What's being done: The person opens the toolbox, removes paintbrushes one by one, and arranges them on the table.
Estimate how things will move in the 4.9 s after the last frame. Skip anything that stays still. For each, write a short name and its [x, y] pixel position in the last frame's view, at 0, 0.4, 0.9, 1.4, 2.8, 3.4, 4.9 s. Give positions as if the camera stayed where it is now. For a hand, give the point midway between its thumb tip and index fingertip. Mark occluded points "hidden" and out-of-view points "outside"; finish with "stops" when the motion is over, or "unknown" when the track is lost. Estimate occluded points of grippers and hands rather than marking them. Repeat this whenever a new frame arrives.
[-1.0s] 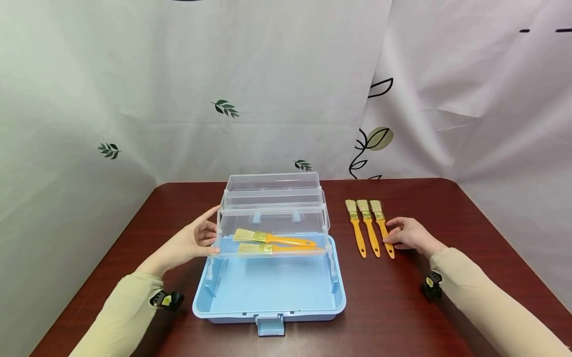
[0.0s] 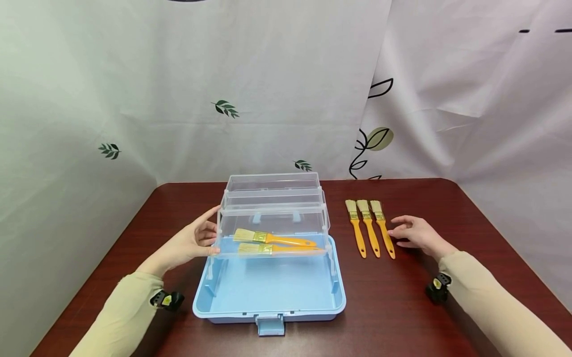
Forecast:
right hand: [389, 229] [385, 225] [358, 227] [335, 225] [277, 230] [274, 237] [276, 241]

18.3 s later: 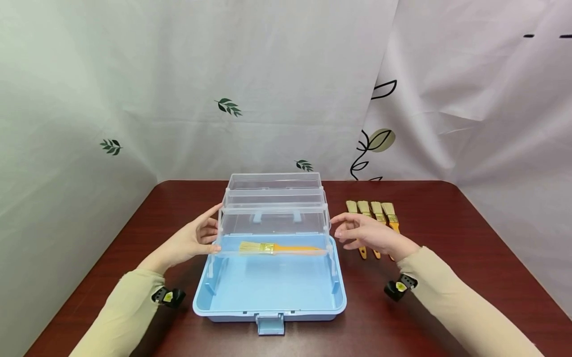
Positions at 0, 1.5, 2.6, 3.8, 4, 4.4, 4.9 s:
right hand: [331, 231] [287, 225] [283, 244] [280, 249] stops

